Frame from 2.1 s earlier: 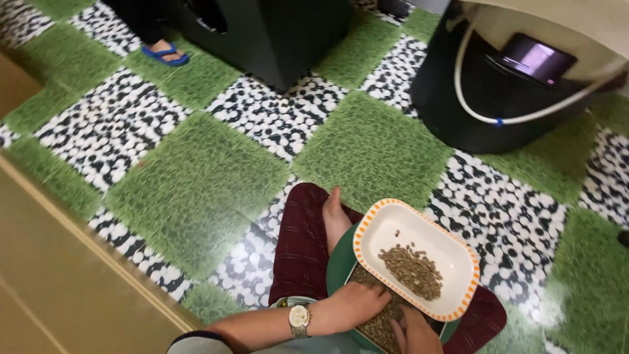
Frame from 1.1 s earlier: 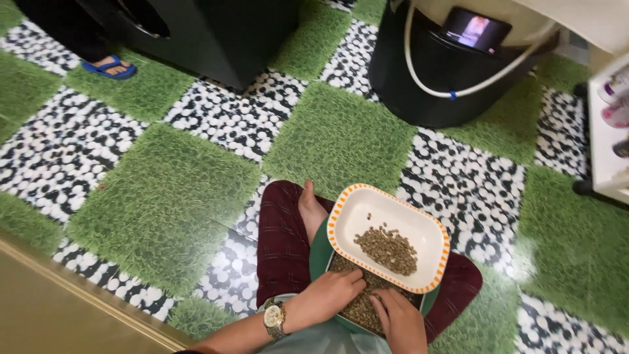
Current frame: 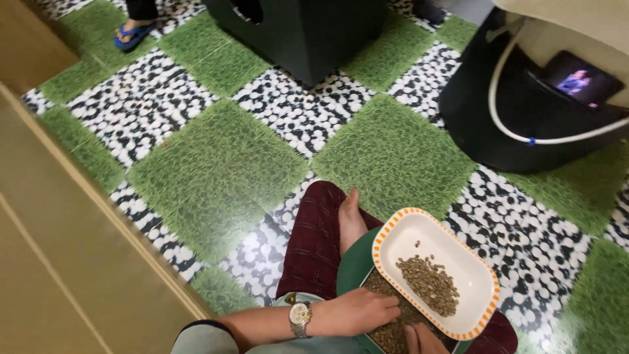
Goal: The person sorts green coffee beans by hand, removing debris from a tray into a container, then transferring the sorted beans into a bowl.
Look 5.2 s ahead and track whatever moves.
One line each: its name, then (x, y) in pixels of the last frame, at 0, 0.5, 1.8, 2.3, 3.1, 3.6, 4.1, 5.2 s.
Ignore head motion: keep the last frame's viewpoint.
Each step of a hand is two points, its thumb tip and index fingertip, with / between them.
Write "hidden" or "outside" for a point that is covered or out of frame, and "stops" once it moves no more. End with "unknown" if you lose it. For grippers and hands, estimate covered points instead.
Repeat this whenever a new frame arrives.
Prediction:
left hand: (385, 319)/(387, 314) (408, 299)/(410, 296) (383, 317)/(383, 308) (383, 313)/(389, 310) (379, 318)/(380, 312) (381, 317)/(387, 312) (390, 316)/(392, 310) (389, 321)/(392, 320)
right hand: (410, 329)/(408, 334) (441, 315)/(442, 315) (398, 331)/(406, 324) (401, 329)/(402, 321) (397, 337)/(406, 327) (397, 336)/(409, 326) (400, 330)/(405, 326) (398, 325)/(405, 327)

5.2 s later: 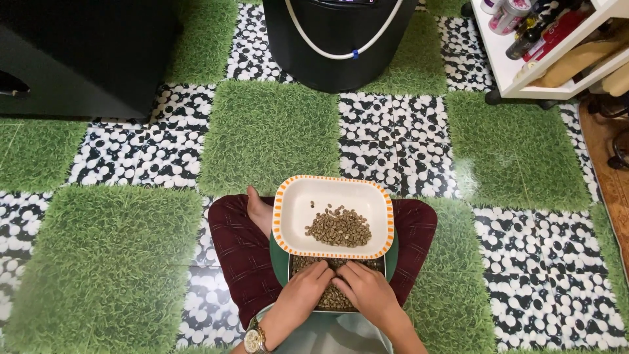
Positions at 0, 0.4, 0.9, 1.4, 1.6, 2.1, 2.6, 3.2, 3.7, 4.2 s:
left hand: (326, 285)/(327, 281) (329, 284)/(330, 278) (328, 289)/(335, 278) (330, 289)/(336, 280) (337, 286)/(339, 278) (336, 248)/(330, 239) (327, 269)/(321, 257) (331, 274)/(326, 270) (329, 279)/(326, 268) (324, 274)/(329, 253)
right hand: (336, 281)/(342, 278) (340, 278)/(346, 264) (340, 281)/(343, 278) (343, 286)/(342, 279) (343, 285)/(344, 279) (354, 250)/(356, 244) (342, 272)/(350, 260) (340, 277)/(346, 271) (342, 284)/(347, 267) (343, 278)/(345, 265)

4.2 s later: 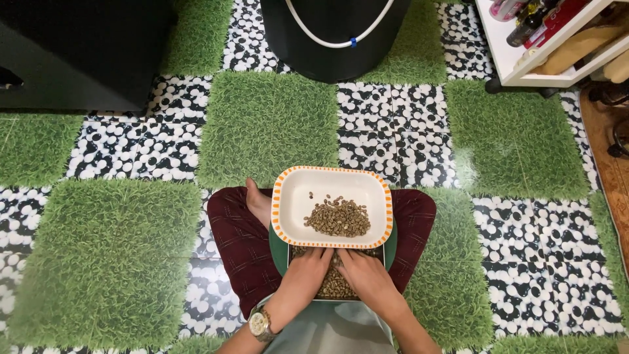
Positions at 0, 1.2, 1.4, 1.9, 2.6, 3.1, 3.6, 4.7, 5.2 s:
left hand: (322, 264)/(327, 243) (325, 280)/(321, 268) (333, 277)/(326, 264) (325, 276)/(321, 270) (329, 276)/(324, 271) (338, 258)/(332, 254) (340, 245)/(330, 243) (324, 268)/(329, 259) (323, 270)/(325, 264)
right hand: (342, 268)/(343, 255) (343, 280)/(342, 259) (343, 278)/(338, 258) (343, 277)/(342, 265) (339, 276)/(342, 273) (342, 272)/(342, 267) (339, 280)/(340, 277) (350, 264)/(352, 258) (339, 269)/(343, 265)

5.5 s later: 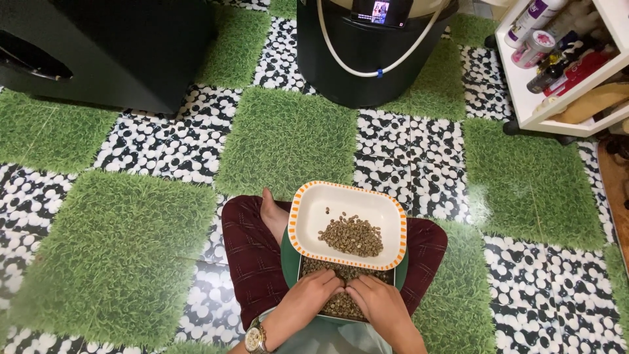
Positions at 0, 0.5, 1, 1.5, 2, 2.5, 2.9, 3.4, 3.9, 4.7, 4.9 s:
green coffee bean: hidden hidden (350, 280) (366, 273) (373, 247) (379, 221) stops
left hand: (341, 292)/(336, 291) (336, 291)/(340, 284) (335, 295)/(343, 284) (344, 277)/(337, 276) (344, 273)/(338, 269) (328, 288)/(330, 278) (328, 290)/(335, 281) (336, 295)/(333, 288) (332, 293)/(332, 291) (341, 295)/(332, 292) (341, 299)/(328, 296)
right hand: (350, 292)/(353, 291) (352, 291)/(351, 286) (358, 294)/(351, 284) (369, 281)/(367, 270) (362, 271)/(362, 266) (347, 300)/(355, 289) (351, 293)/(356, 289) (349, 299)/(358, 295) (352, 300)/(360, 298) (354, 295)/(360, 294) (357, 266)/(358, 265)

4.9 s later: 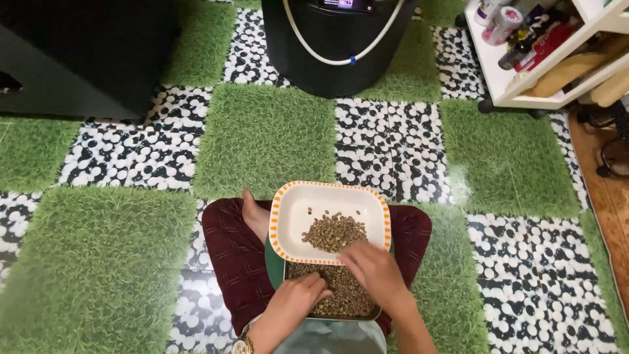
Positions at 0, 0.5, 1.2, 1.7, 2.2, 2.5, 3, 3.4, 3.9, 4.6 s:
left hand: (330, 291)/(317, 290) (329, 293)/(316, 291) (331, 294)/(321, 286) (331, 290)/(323, 287) (330, 289)/(324, 284) (325, 290)/(328, 284) (325, 290)/(335, 279) (320, 254)/(335, 236) (309, 240)/(320, 217) (304, 249)/(307, 230)
right hand: (342, 257)/(344, 256) (351, 268)/(353, 262) (336, 293)/(343, 286) (337, 289)/(342, 287) (338, 286)/(343, 286) (339, 288)/(345, 288) (344, 279)/(348, 281) (354, 244)/(356, 244) (348, 232)/(354, 230) (356, 243)/(359, 238)

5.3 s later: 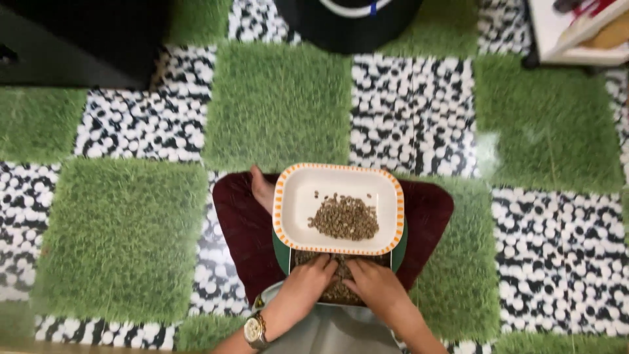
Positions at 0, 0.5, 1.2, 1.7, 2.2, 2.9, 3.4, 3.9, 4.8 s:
left hand: (333, 278)/(329, 270) (332, 269)/(332, 264) (333, 269)/(331, 266) (331, 272)/(330, 267) (330, 272)/(329, 269) (333, 271)/(331, 269) (337, 275)/(339, 270) (338, 260)/(349, 247) (314, 228)/(316, 224)
right hand: (345, 282)/(351, 266) (345, 269)/(351, 263) (344, 268)/(350, 265) (344, 269)/(351, 267) (344, 271)/(350, 269) (349, 272)/(347, 267) (342, 273)/(351, 270) (354, 254)/(355, 248) (371, 277)/(373, 265)

